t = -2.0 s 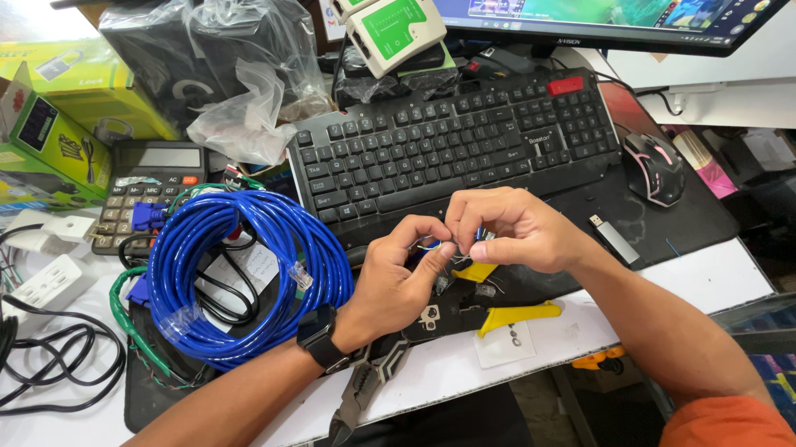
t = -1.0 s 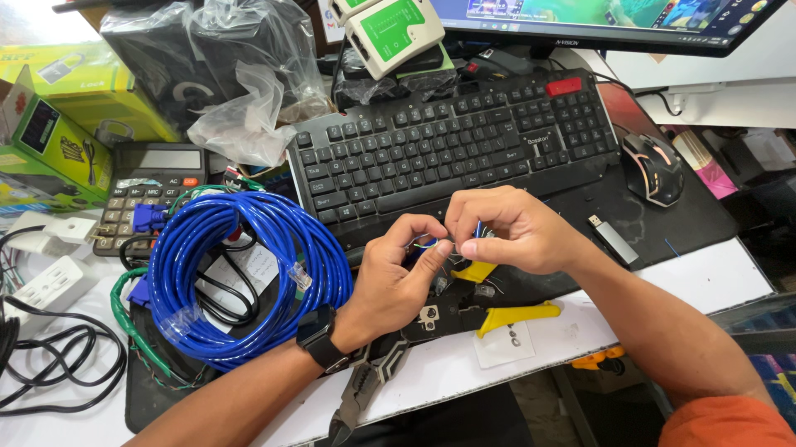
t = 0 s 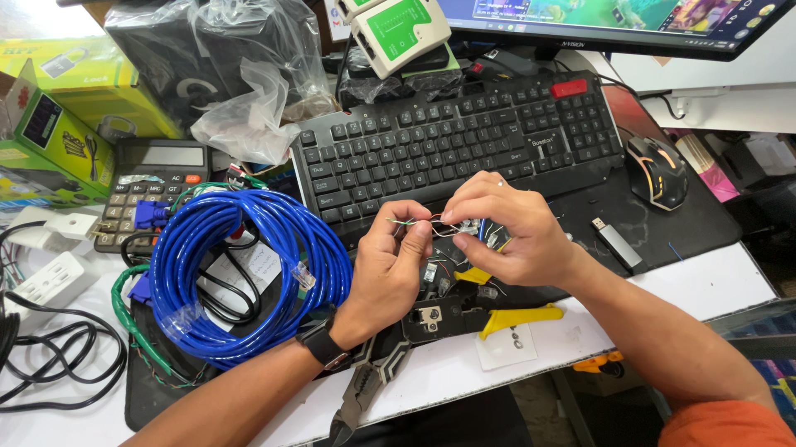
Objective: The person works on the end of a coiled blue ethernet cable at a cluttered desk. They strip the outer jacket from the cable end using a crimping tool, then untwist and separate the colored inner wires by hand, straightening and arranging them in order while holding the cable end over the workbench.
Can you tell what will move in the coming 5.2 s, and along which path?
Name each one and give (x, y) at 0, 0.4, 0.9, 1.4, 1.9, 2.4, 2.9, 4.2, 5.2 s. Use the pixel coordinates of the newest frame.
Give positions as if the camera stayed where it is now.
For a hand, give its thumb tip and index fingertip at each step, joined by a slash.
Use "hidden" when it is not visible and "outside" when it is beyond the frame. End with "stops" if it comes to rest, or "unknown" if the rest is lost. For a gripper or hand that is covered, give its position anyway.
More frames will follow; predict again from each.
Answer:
left hand: (426, 226)/(428, 217) (429, 229)/(431, 218) (438, 242)/(442, 225) (448, 250)/(447, 231) (438, 233)/(441, 226) (432, 230)/(428, 218) (424, 228)/(422, 221) (425, 235)/(415, 238) (425, 229)/(417, 232)
right hand: (458, 240)/(453, 222) (465, 221)/(451, 216) (471, 215)/(462, 196) (471, 228)/(461, 219) (450, 251)/(444, 241) (447, 240)/(457, 228) (481, 202)/(475, 170) (433, 234)/(435, 236) (431, 247)/(432, 238)

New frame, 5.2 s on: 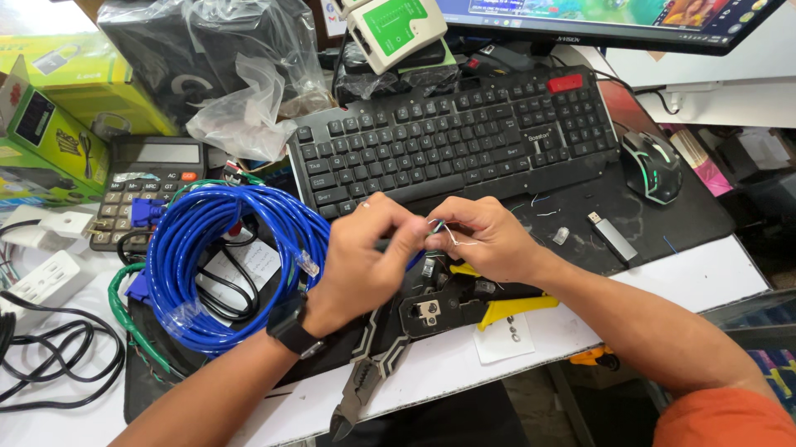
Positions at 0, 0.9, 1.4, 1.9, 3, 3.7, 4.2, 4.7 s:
left hand: (422, 225)/(415, 228) (431, 242)/(443, 227) (447, 257)/(453, 241) (434, 252)/(445, 241) (441, 272)/(449, 265) (437, 274)/(451, 265) (441, 272)/(450, 262) (429, 259)/(433, 248)
right hand: (429, 243)/(430, 234) (438, 232)/(435, 229) (443, 234)/(435, 231) (441, 235)/(433, 232) (441, 247)/(435, 239) (444, 241)/(426, 233) stops

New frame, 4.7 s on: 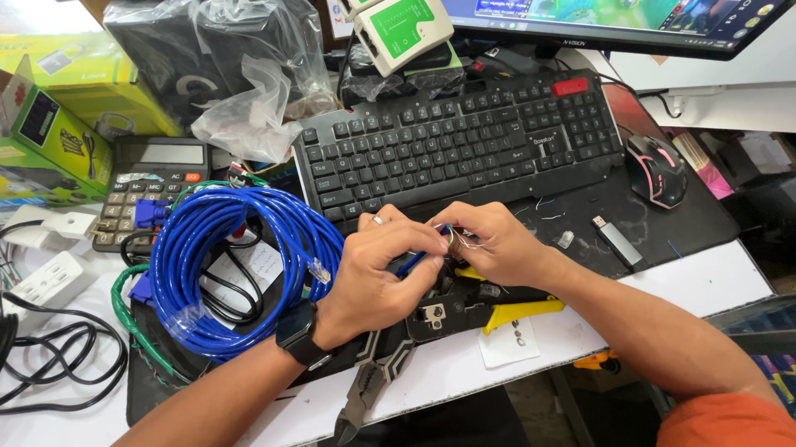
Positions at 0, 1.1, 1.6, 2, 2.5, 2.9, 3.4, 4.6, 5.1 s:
left hand: (434, 262)/(438, 251) (433, 257)/(438, 236) (443, 262)/(450, 243) (446, 268)/(455, 252) (436, 272)/(452, 251) (449, 258)/(440, 251) (442, 249)/(430, 243) (419, 240)/(432, 229) (427, 249)/(440, 237)

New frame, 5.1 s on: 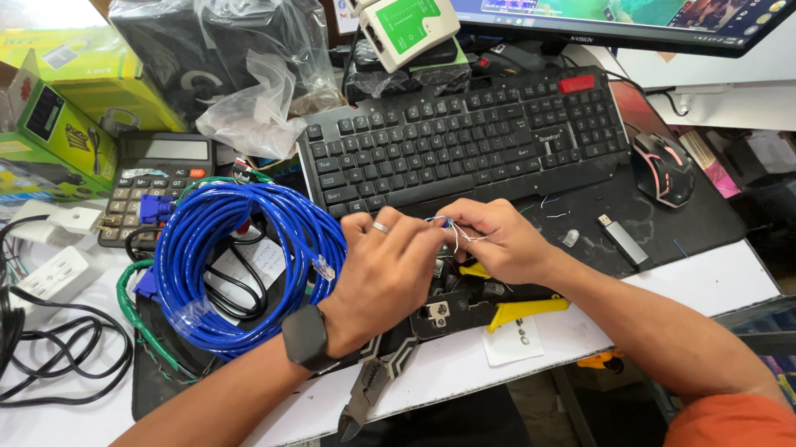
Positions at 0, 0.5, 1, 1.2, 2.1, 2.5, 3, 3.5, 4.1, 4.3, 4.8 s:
left hand: (431, 246)/(444, 235) (425, 230)/(426, 224) (421, 216)/(419, 212) (423, 222)/(416, 229) (436, 246)/(439, 245) (438, 244)/(440, 233) (421, 219)/(423, 223) (421, 228)/(431, 229) (430, 231)/(441, 222) (427, 226)/(439, 215) (433, 235)/(439, 219)

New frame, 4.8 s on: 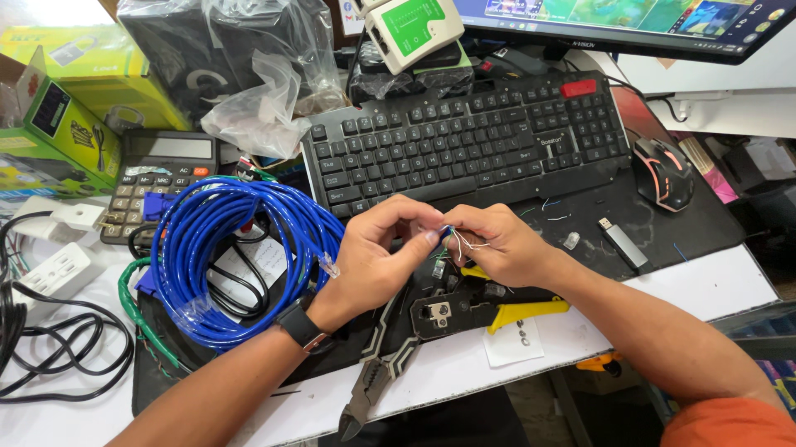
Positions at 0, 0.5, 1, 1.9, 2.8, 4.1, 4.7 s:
left hand: (435, 237)/(440, 221) (430, 240)/(439, 234) (436, 243)/(442, 231) (432, 231)/(430, 242) (421, 229)/(426, 224) (430, 243)/(442, 233) (430, 240)/(434, 234)

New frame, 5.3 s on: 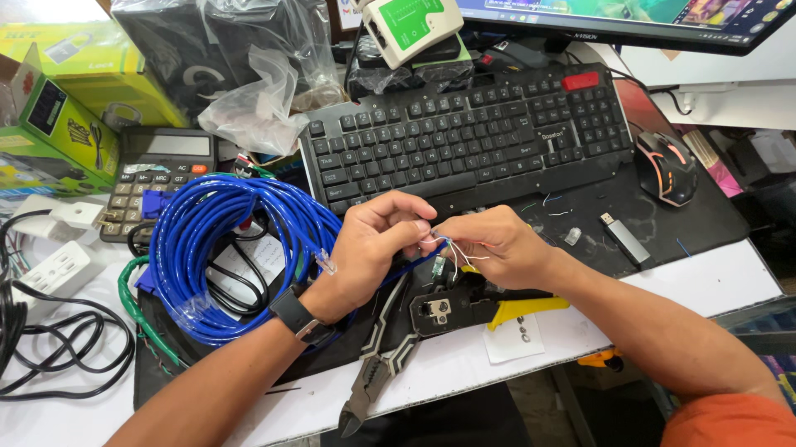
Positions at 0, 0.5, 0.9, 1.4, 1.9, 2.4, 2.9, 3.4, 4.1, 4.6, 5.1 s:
left hand: (421, 225)/(431, 215) (436, 241)/(441, 222) (438, 237)/(437, 227) (434, 242)/(424, 240) (428, 221)/(426, 217) (426, 223)/(427, 210) (433, 223)/(434, 226) (433, 231)/(446, 218) (445, 254)/(433, 209) (440, 242)/(440, 230) (424, 254)/(452, 246)
right hand: (449, 246)/(431, 242) (455, 234)/(440, 235) (451, 238)/(439, 239) (449, 229)/(439, 234) (453, 238)/(439, 236) (446, 246)/(440, 244) (442, 232)/(442, 232) (441, 235)/(452, 233) (445, 234)/(443, 226) (470, 220)/(470, 181) (471, 236)/(455, 239)

